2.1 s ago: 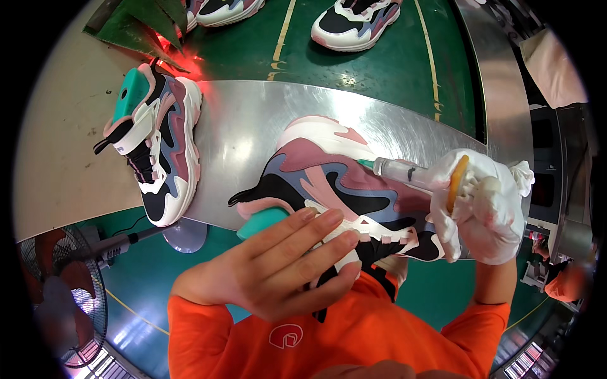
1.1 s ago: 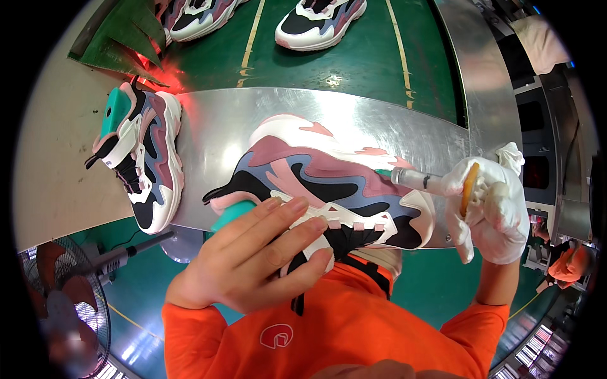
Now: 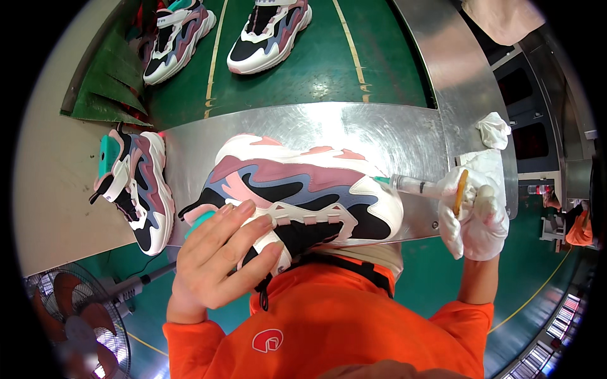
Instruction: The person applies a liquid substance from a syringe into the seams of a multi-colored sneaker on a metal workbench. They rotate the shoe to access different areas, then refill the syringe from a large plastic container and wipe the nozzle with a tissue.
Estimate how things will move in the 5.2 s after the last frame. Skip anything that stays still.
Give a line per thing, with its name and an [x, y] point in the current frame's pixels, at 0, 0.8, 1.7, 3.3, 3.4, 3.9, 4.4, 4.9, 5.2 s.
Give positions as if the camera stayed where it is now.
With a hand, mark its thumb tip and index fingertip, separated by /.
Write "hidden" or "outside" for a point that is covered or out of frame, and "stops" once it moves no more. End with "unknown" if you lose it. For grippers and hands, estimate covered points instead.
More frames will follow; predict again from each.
multi-colored sneaker: [294, 197] [318, 204] [320, 205] [345, 170] [345, 170] [341, 166] [346, 170] [339, 188] [330, 196]
syringe with green needle: [417, 187] [437, 205] [436, 219] [399, 207] [399, 207] [396, 206] [398, 206] [459, 200] [450, 224]
left hand: [263, 249]/[272, 248] [289, 269]/[294, 255] [285, 268]/[298, 255] [296, 210]/[300, 151] [295, 209]/[299, 149] [291, 200]/[296, 139] [297, 207]/[307, 152] [296, 245]/[302, 219] [298, 257]/[303, 249]
right hand: [494, 205]/[443, 192] [488, 240]/[450, 215] [482, 262]/[445, 230] [373, 276]/[392, 236] [373, 277]/[391, 236] [374, 272]/[389, 232] [376, 263]/[393, 228] [431, 234]/[447, 214] [442, 264]/[451, 232]

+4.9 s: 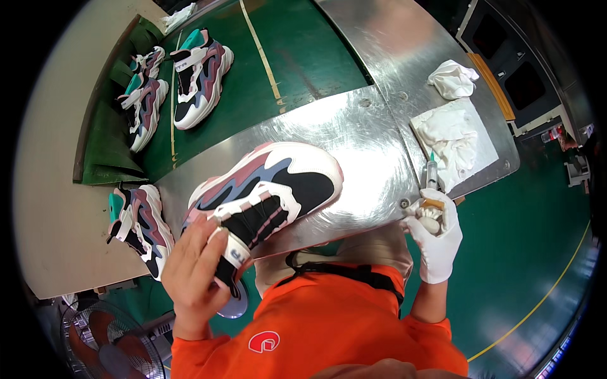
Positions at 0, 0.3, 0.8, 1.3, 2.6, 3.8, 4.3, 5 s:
multi-colored sneaker: [261, 199] [263, 209] [266, 211] [266, 206] [274, 193] [277, 168] [260, 177] [268, 188]
syringe with green needle: [432, 175] [417, 207] [375, 212] [379, 208] [378, 197] [421, 141] [443, 152] [332, 107]
left hand: [237, 256]/[221, 231] [245, 268]/[239, 259] [253, 273]/[246, 264] [251, 268]/[241, 256] [246, 250]/[225, 212] [234, 210]/[236, 154] [328, 181]/[335, 156] [244, 153]/[249, 88]
right hand: [408, 224]/[424, 196] [418, 257]/[421, 215] [396, 286]/[386, 231] [398, 274]/[393, 223] [412, 258]/[393, 213] [379, 202]/[406, 160] [420, 192]/[436, 163] [537, 228]/[399, 108]

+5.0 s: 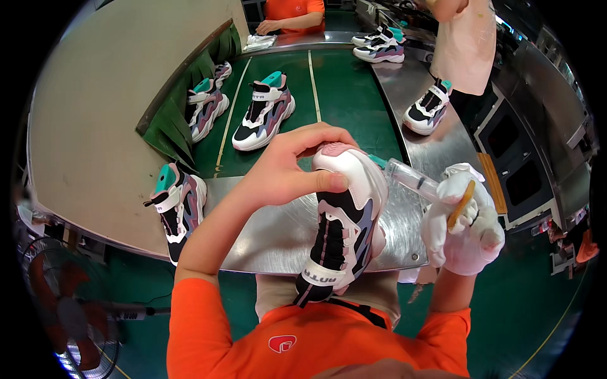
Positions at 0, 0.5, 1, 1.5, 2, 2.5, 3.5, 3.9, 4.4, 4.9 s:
multi-colored sneaker: [346, 218] [340, 214] [336, 206] [324, 214] [323, 223] [329, 226] [313, 227] [308, 225] [321, 209] [298, 219]
syringe with green needle: [413, 180] [399, 171] [376, 168] [362, 179] [382, 211] [398, 235] [411, 245] [408, 246] [407, 241] [404, 237]
left hand: [347, 189]/[350, 147] [350, 184]/[356, 146] [322, 165]/[324, 135] [283, 155]/[290, 141] [276, 158]/[284, 145] [278, 153]/[290, 146] [264, 152]/[275, 154] [264, 145]/[279, 158] [288, 176]/[292, 174] [257, 212]/[250, 197]
right hand: [500, 243]/[440, 188] [485, 233]/[427, 181] [453, 214]/[404, 187] [412, 214]/[382, 192] [429, 244]/[399, 223] [442, 267]/[416, 243] [445, 278]/[427, 255] [434, 282]/[424, 257] [427, 280]/[419, 252] [415, 281]/[414, 249]

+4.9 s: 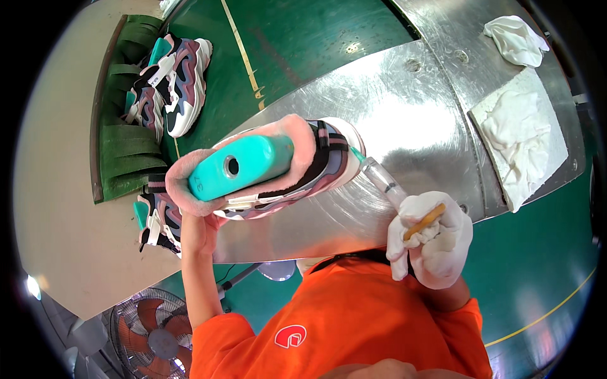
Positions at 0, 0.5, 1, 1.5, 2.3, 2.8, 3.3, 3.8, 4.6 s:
multi-colored sneaker: [270, 169] [273, 183] [288, 197] [309, 201] [308, 204] [271, 182] [259, 200] [259, 181] [258, 177]
syringe with green needle: [383, 182] [379, 180] [372, 183] [371, 198] [373, 216] [448, 171] [412, 127] [323, 98] [441, 113]
left hand: [213, 195]/[210, 177] [221, 231]/[237, 215] [251, 266]/[274, 254] [300, 292]/[318, 266] [289, 284]/[315, 262] [207, 204]/[204, 189] [244, 230]/[205, 151] [226, 191]/[226, 145] [222, 155]/[238, 142]
right hand: [410, 260]/[402, 206] [394, 262]/[393, 204] [382, 255]/[382, 205] [378, 263]/[379, 216] [404, 282]/[394, 232] [400, 245]/[432, 195] [370, 226]/[390, 160] [329, 184]/[321, 114] [391, 189]/[426, 119]

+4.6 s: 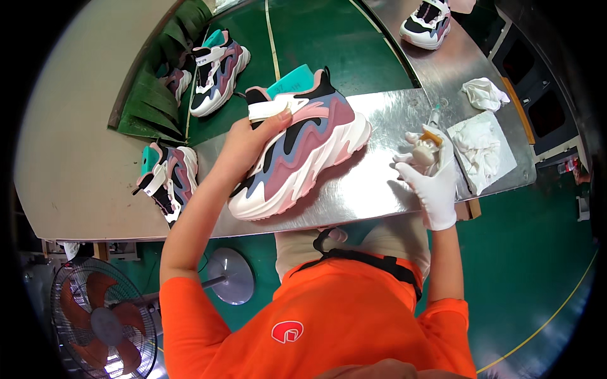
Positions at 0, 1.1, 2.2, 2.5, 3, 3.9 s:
multi-colored sneaker: [299, 147] [298, 143] [322, 198] stops
syringe with green needle: [432, 123] [440, 128] [414, 163] [408, 160] [406, 165] [406, 172]
left hand: [287, 115]/[287, 119] [281, 104]/[326, 105] [279, 236]/[289, 211] [281, 235]/[291, 211] [278, 232]/[290, 209] [288, 230]/[295, 207]
right hand: [399, 168]/[422, 129] [402, 162]/[425, 135] [408, 202]/[407, 191] [403, 201]/[400, 189] [401, 203]/[399, 192] [404, 208]/[397, 186]

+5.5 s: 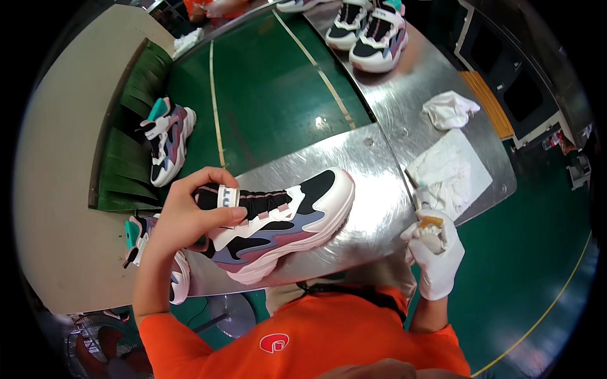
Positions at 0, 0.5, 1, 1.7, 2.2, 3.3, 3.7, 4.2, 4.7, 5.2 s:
multi-colored sneaker: [280, 220] [279, 223] [282, 222] [282, 225] [267, 226] [211, 124] stops
syringe with green needle: [420, 210] [379, 210] [380, 211] [392, 211] [366, 103] [435, 172] [436, 176] [433, 174] [434, 184] [257, 247]
multi-colored sneaker: [347, 26] [347, 26] [347, 26] [347, 26] [347, 26] [347, 26] [384, 26] [268, 226] [259, 271] [276, 264]
left hand: [239, 211]/[229, 186] [243, 222]/[230, 194] [243, 220]/[230, 192] [245, 220]/[232, 194] [231, 251]/[215, 232] [348, 24]/[319, 14] [353, 40]/[325, 27] [293, 243]/[256, 211] [262, 258]/[264, 232] [268, 318]/[271, 293]
right hand: [409, 242]/[420, 212] [409, 277]/[392, 230] [405, 276]/[392, 234] [414, 265]/[409, 225] [330, 143]/[350, 118] [411, 213]/[419, 199] [410, 215]/[420, 197] [407, 210]/[421, 188] [418, 217]/[424, 194] [281, 262]/[285, 244]

